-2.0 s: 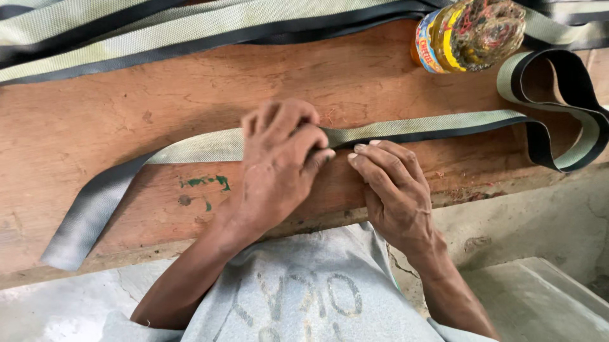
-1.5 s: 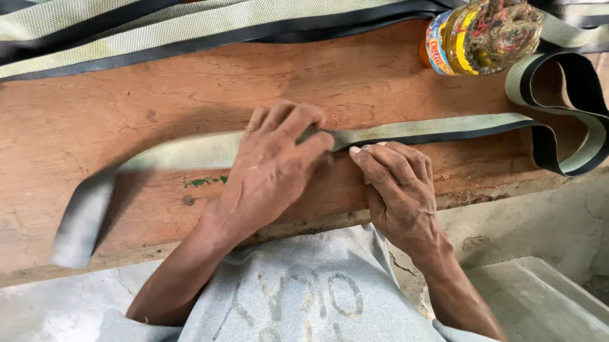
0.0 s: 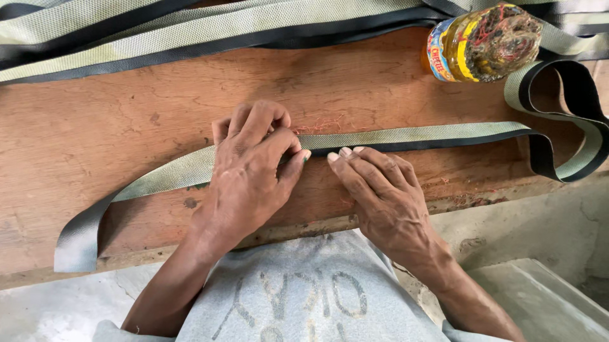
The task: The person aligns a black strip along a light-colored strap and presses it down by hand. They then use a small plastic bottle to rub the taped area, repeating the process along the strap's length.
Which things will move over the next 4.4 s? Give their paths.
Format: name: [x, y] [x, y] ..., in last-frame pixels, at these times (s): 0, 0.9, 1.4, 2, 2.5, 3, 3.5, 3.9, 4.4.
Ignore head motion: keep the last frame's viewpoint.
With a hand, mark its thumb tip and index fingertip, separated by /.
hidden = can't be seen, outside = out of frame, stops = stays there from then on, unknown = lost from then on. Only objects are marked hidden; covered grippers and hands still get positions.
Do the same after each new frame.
light green strap with black edge and orange tip: [381, 139] [365, 141] [362, 143] [353, 146] [343, 148] [336, 153] [341, 152] [346, 146] [444, 143]
left hand: [306, 158]/[293, 157] [284, 160]/[269, 156] [265, 162]/[246, 160] [266, 159]/[246, 156] [238, 166]/[222, 164] [224, 172]/[206, 167] [226, 173]/[215, 166] [218, 169]/[207, 162] [344, 153]/[331, 148]
right hand: [359, 193]/[334, 157] [343, 195]/[311, 162] [326, 196]/[316, 187] [299, 197]/[289, 173] [316, 207]/[273, 169] [297, 199]/[264, 181] [288, 195]/[244, 165] [394, 193]/[362, 158] [384, 175]/[367, 151]

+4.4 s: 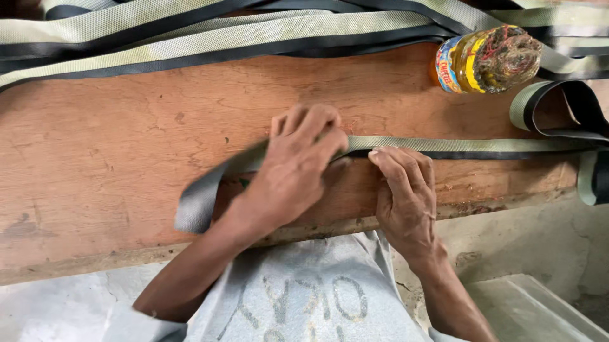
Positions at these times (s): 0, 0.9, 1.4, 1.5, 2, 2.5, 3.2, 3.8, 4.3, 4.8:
light green strap with black edge and orange tip: [447, 148] [436, 144] [436, 148] [439, 148] [436, 155] [430, 155] [419, 151] [411, 151] [402, 152] [398, 153]
left hand: [352, 155]/[341, 150] [333, 159]/[327, 155] [325, 158]/[311, 157] [326, 158]/[312, 156] [307, 163]/[294, 161] [304, 161]/[290, 154] [286, 157]/[274, 155] [277, 161]/[260, 154] [264, 161]/[250, 158] [236, 163]/[221, 159]
right hand: [389, 178]/[374, 154] [368, 189]/[353, 168] [363, 188]/[348, 162] [359, 188]/[339, 158] [355, 203]/[345, 188] [350, 201]/[325, 159] [336, 200]/[323, 171] [321, 198]/[317, 190] [324, 203]/[286, 156] [310, 208]/[278, 175]

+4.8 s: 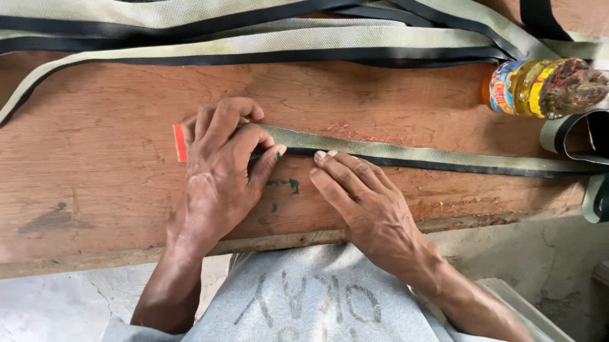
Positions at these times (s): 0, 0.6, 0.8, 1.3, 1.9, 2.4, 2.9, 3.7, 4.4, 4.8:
light green strap with black edge and orange tip: [447, 161] [452, 163] [451, 162] [492, 177] [489, 173] [488, 173] [477, 172] [472, 177] stops
left hand: [278, 154]/[266, 149] [278, 149]/[264, 146] [277, 147]/[263, 146] [381, 168]/[372, 163] [356, 163]/[351, 161] [362, 162]/[349, 155] [340, 162]/[332, 158] [320, 158]/[311, 155] [311, 155]/[300, 152] [313, 155]/[297, 148]
right hand: [343, 207]/[316, 171] [336, 188]/[304, 153] [410, 204]/[392, 167] [400, 205]/[389, 184] [396, 196]/[384, 171] [377, 205]/[371, 181] [380, 201]/[363, 177] [363, 201]/[349, 170] [359, 204]/[331, 164] [342, 199]/[328, 165]

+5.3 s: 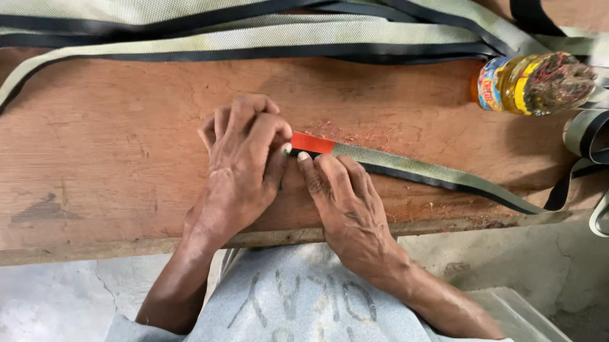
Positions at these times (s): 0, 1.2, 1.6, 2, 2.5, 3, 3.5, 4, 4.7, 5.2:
light green strap with black edge and orange tip: [457, 180] [426, 151] [422, 154] [424, 157] [439, 161] [431, 154] stops
small bottle with yellow and blue label: [534, 85] [478, 75] [477, 79] stops
left hand: [292, 153]/[285, 134] [324, 169]/[341, 139] [325, 173]/[340, 131] [308, 164]/[327, 131] [235, 153]/[258, 122] [244, 158]/[257, 131] [264, 153]/[259, 140] [264, 147]/[259, 141] [259, 140]/[247, 125] [269, 144]/[262, 142]
right hand: [329, 198]/[305, 154] [443, 105]/[524, 50] [431, 106]/[529, 57] [463, 110]/[556, 88] [282, 149]/[266, 127] [279, 152]/[275, 143] [300, 171]/[284, 149] [307, 184]/[287, 153] stops

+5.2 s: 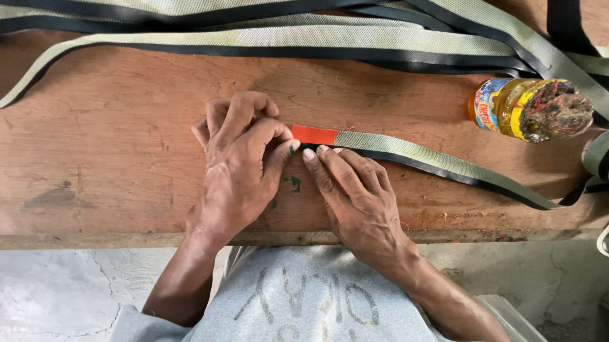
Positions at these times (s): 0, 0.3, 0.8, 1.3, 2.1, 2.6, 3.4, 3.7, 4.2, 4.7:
light green strap with black edge and orange tip: [457, 169] [458, 172] [455, 169] [428, 159] [467, 177] [507, 191] [345, 128] [485, 171] [454, 164] [457, 158]
small bottle with yellow and blue label: [531, 109] [531, 109] [531, 109] [531, 109] [326, 153] [349, 152] [436, 149] [394, 171] [337, 168] [326, 165]
left hand: [294, 146]/[288, 144] [294, 148]/[281, 133] [281, 125]/[277, 117] [283, 126]/[279, 117] [372, 230]/[370, 199] [374, 225]/[374, 185] [351, 176]/[370, 151] [285, 123]/[271, 112] [273, 130]/[267, 128] [270, 123]/[267, 126]
right hand: [325, 190]/[309, 154] [327, 195]/[310, 156] [335, 183]/[317, 158] [454, 155]/[518, 158] [333, 161]/[329, 112] [334, 172]/[348, 106] [392, 164]/[467, 103] [359, 184]/[410, 140] [323, 178]/[360, 134] [318, 179]/[349, 140]

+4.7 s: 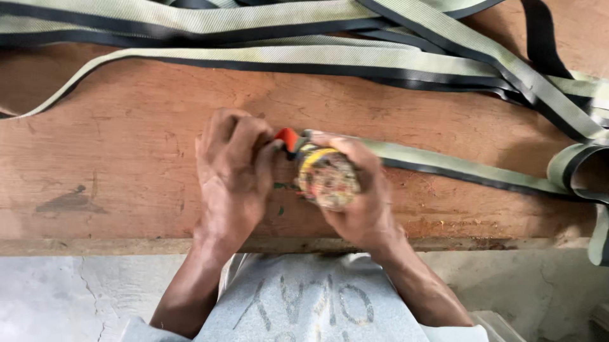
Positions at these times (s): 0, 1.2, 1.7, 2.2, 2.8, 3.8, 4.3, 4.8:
light green strap with black edge and orange tip: [447, 166] [424, 149] [448, 151] [426, 159] [360, 163] [355, 148] [360, 127] [373, 133]
small bottle with yellow and blue label: [326, 174] [493, 183] [391, 169] [365, 170] [419, 184] [413, 172] [473, 161] [438, 165]
left hand: [272, 135]/[270, 138] [291, 145]/[291, 132] [330, 136]/[336, 115] [319, 138]/[322, 124] [231, 127]/[249, 107] [309, 153]/[317, 139] [259, 104]/[286, 92] [351, 141]/[361, 119]
right hand: [318, 188]/[347, 150] [444, 177]/[515, 172] [356, 174]/[409, 149] [340, 173]/[393, 141] [378, 184]/[439, 163] [373, 172]/[425, 147] [431, 152]/[504, 148] [389, 162]/[459, 143]

